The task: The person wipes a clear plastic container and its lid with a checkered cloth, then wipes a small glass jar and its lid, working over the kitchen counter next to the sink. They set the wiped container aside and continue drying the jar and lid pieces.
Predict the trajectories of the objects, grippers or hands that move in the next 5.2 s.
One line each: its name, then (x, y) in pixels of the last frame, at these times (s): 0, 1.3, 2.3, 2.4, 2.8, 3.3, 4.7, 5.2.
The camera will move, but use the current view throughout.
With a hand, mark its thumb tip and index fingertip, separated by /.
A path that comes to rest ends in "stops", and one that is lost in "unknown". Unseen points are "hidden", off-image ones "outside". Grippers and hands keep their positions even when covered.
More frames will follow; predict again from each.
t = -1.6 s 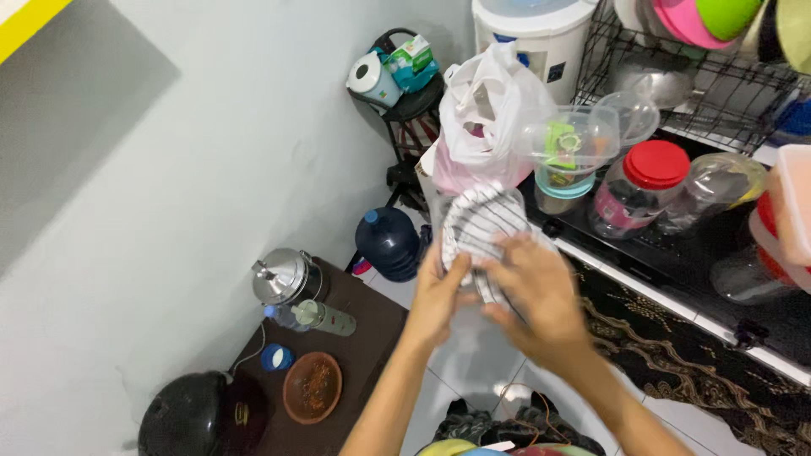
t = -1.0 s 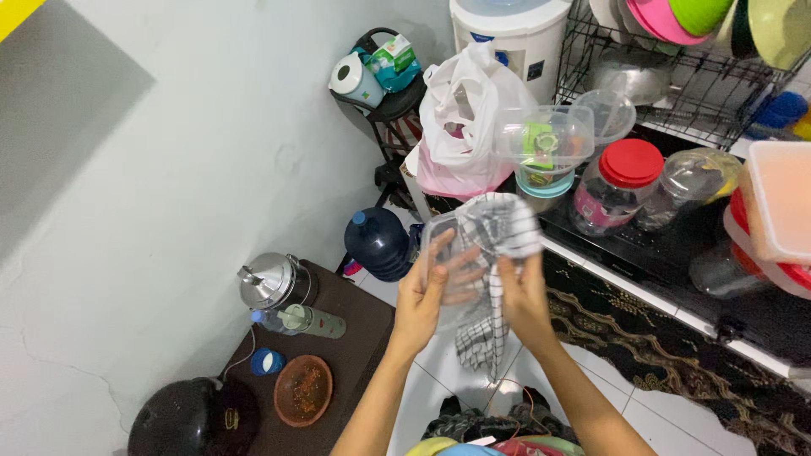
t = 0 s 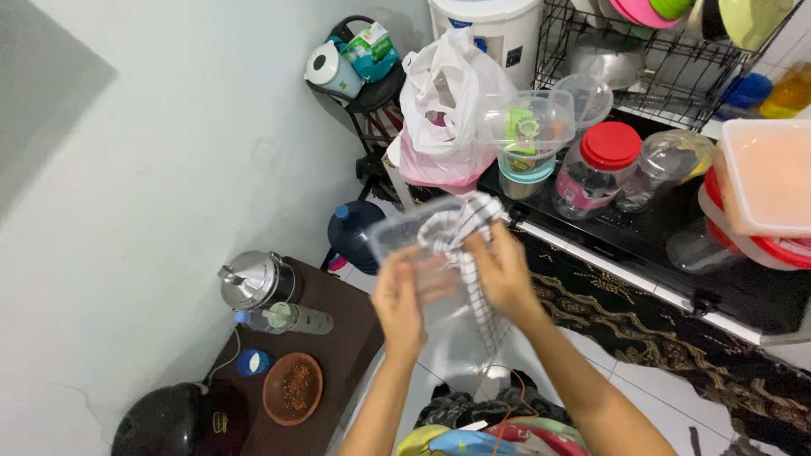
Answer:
white checkered cloth: (464, 243) (476, 248) (450, 236) (446, 235) (443, 255) (441, 274) (567, 219) (549, 256)
clear rectangular plastic lid: (424, 247) (437, 279) (413, 283) (413, 289) (407, 254) (393, 244) (572, 219) (532, 235)
left hand: (406, 260)/(422, 249) (400, 245)/(407, 249) (399, 258)/(399, 259) (389, 254)/(392, 256) (360, 247)/(375, 247) (370, 250)/(386, 244) (566, 257)/(562, 199) (515, 249)/(520, 205)
right hand: (470, 239)/(466, 223) (472, 242)/(472, 213) (433, 246)/(442, 232) (431, 244)/(439, 231) (428, 252)/(432, 219) (442, 278)/(444, 249) (568, 241)/(578, 199) (592, 223)/(583, 204)

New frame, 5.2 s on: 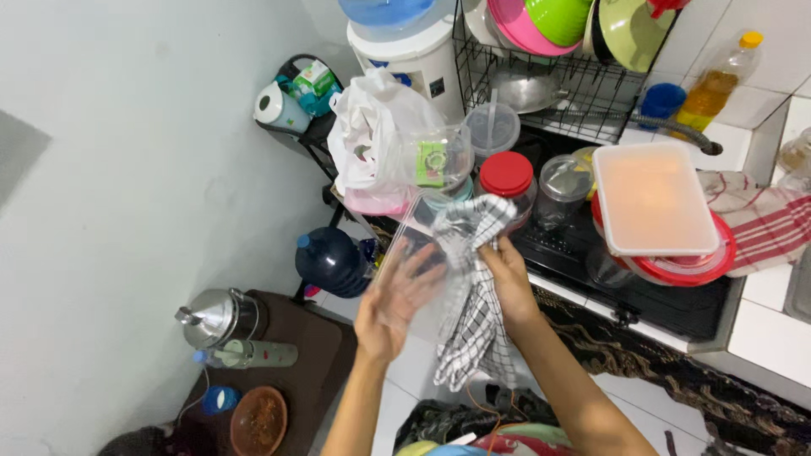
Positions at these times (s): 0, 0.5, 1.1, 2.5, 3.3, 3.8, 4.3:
white checkered cloth: (471, 272) (463, 279) (501, 243) (655, 206) (689, 219) stops
clear rectangular plastic lid: (418, 263) (452, 266) (476, 265) (512, 189) (461, 199) (413, 151) (407, 155)
clear rectangular plastic container: (431, 157) (431, 157) (431, 157) (431, 157) (431, 157) (431, 157) (412, 163)
left hand: (379, 285)/(400, 237) (452, 285)/(444, 224) (478, 277)/(476, 229) (465, 161)/(478, 145) (421, 190)/(419, 174) (360, 167)/(366, 164) (375, 173)/(379, 163)
right hand: (482, 244)/(477, 226) (471, 285)/(475, 252) (502, 260)/(513, 215) (632, 153)/(636, 129) (490, 180)/(491, 159) (416, 122)/(410, 113) (401, 127)/(402, 122)

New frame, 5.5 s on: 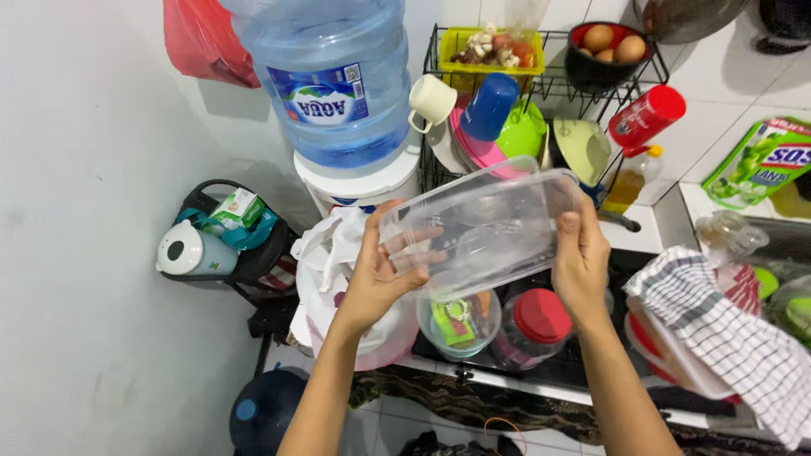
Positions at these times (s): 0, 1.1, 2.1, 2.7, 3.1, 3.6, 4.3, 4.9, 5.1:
clear rectangular plastic lid: (482, 228) (515, 251) (493, 279) (497, 287) (507, 272) (515, 273) (529, 282) (540, 297) (544, 301)
clear rectangular plastic container: (482, 237) (513, 257) (492, 293) (495, 299) (510, 289) (510, 309) (529, 299) (536, 308) (539, 313)
left hand: (428, 274)/(399, 202) (475, 289)/(450, 238) (484, 293)/(461, 273) (500, 303)/(473, 278) (476, 283)/(455, 256) (490, 295)/(467, 266) (506, 304)/(486, 276) (530, 322)/(501, 287) (523, 316)/(499, 266)
right hand: (568, 211)/(561, 184) (577, 222)/(596, 215) (519, 292)/(515, 255) (516, 310)/(508, 270) (546, 266)/(533, 254) (568, 258)/(537, 251) (570, 264)/(552, 248) (550, 326)/(553, 282) (570, 308)/(571, 277)

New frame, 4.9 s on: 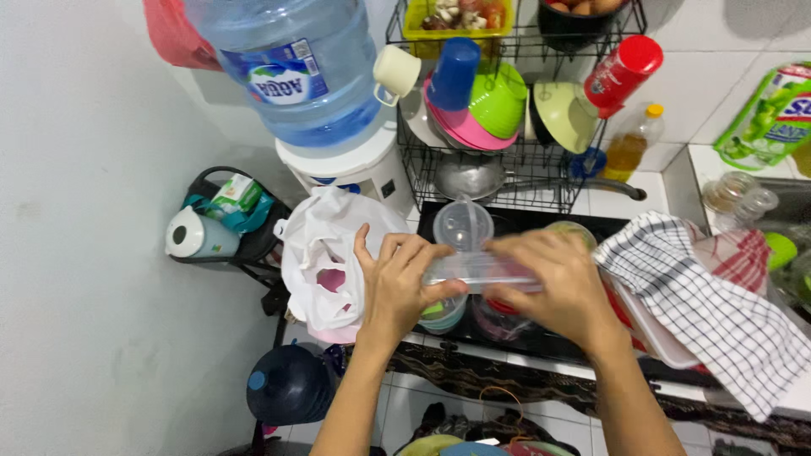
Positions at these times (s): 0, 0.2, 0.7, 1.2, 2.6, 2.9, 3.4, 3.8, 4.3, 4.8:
white checkered cloth: (703, 304) (703, 304) (720, 304) (759, 248) outside outside outside outside outside outside
clear rectangular plastic lid: (479, 263) (482, 267) (490, 244) (520, 227) (489, 384) outside outside outside outside outside
clear rectangular plastic container: (479, 275) (481, 280) (489, 248) (519, 232) (491, 390) outside outside outside outside outside
left hand: (467, 288)/(443, 254) (459, 282)/(441, 233) (442, 248)/(442, 252) (485, 252)/(474, 239) outside/(425, 442) outside outside outside outside outside
right hand: (487, 292)/(493, 248) (506, 273)/(512, 243) (622, 276)/(660, 242) (727, 270)/(774, 253) outside/(459, 453) outside outside outside outside outside

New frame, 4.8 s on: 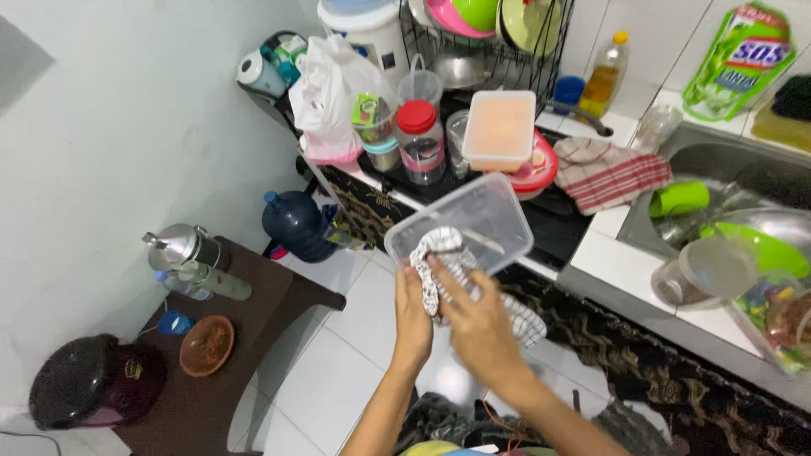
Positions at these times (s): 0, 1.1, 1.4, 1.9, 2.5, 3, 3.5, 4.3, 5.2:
white checkered cloth: (454, 276) (490, 257) (524, 229) (509, 256) (507, 272) (498, 297) (500, 279) (470, 284) (482, 292)
clear rectangular plastic lid: (459, 236) (450, 270) (459, 260) (446, 264) (433, 271) (430, 259) (460, 273) (425, 274) (427, 271)
clear rectangular plastic container: (459, 241) (447, 280) (458, 269) (446, 277) (434, 281) (431, 265) (457, 280) (423, 285) (426, 289)
left hand: (407, 268)/(428, 258) (426, 294)/(425, 262) (424, 290)/(419, 265) (421, 294)/(419, 262) (415, 308)/(401, 285) (385, 289)/(398, 275) (451, 291)/(417, 264) (423, 298)/(412, 271) (387, 272)/(405, 269)
right hand: (459, 309)/(433, 288) (509, 288)/(482, 264) (546, 264)/(520, 228) (513, 280)/(505, 261) (519, 272)/(515, 254) (499, 267)/(505, 258) (484, 277)/(492, 251) (474, 310)/(449, 276) (492, 283)/(480, 257)

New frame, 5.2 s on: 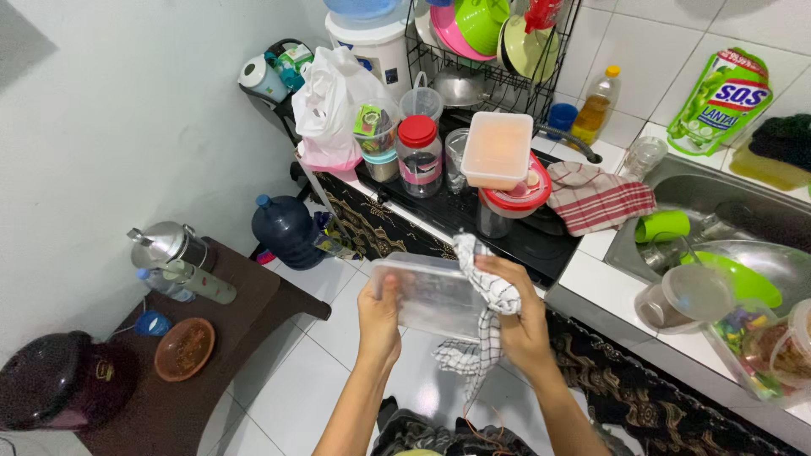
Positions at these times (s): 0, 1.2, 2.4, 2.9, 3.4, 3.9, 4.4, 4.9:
white checkered cloth: (484, 301) (446, 301) (463, 254) (475, 254) (475, 255) (481, 273) (451, 311) (454, 320)
clear rectangular plastic lid: (431, 279) (432, 269) (452, 294) (471, 294) (470, 287) (468, 286) (412, 254) (417, 236)
clear rectangular plastic container: (428, 296) (427, 269) (440, 300) (458, 301) (461, 294) (457, 286) (402, 257) (409, 239)
left hand: (391, 278)/(407, 276) (420, 263)/(413, 229) (400, 266)/(431, 232) (436, 279)/(454, 238) (446, 273)/(467, 226) (455, 269)/(457, 215) (379, 250)/(384, 201) (423, 263)/(382, 201)
right hand: (495, 293)/(484, 267) (440, 326)/(446, 286) (462, 274)/(476, 226) (478, 265)/(470, 244) (474, 275)/(474, 251) (486, 260)/(485, 241) (445, 272)/(443, 263) (451, 269)/(439, 265)

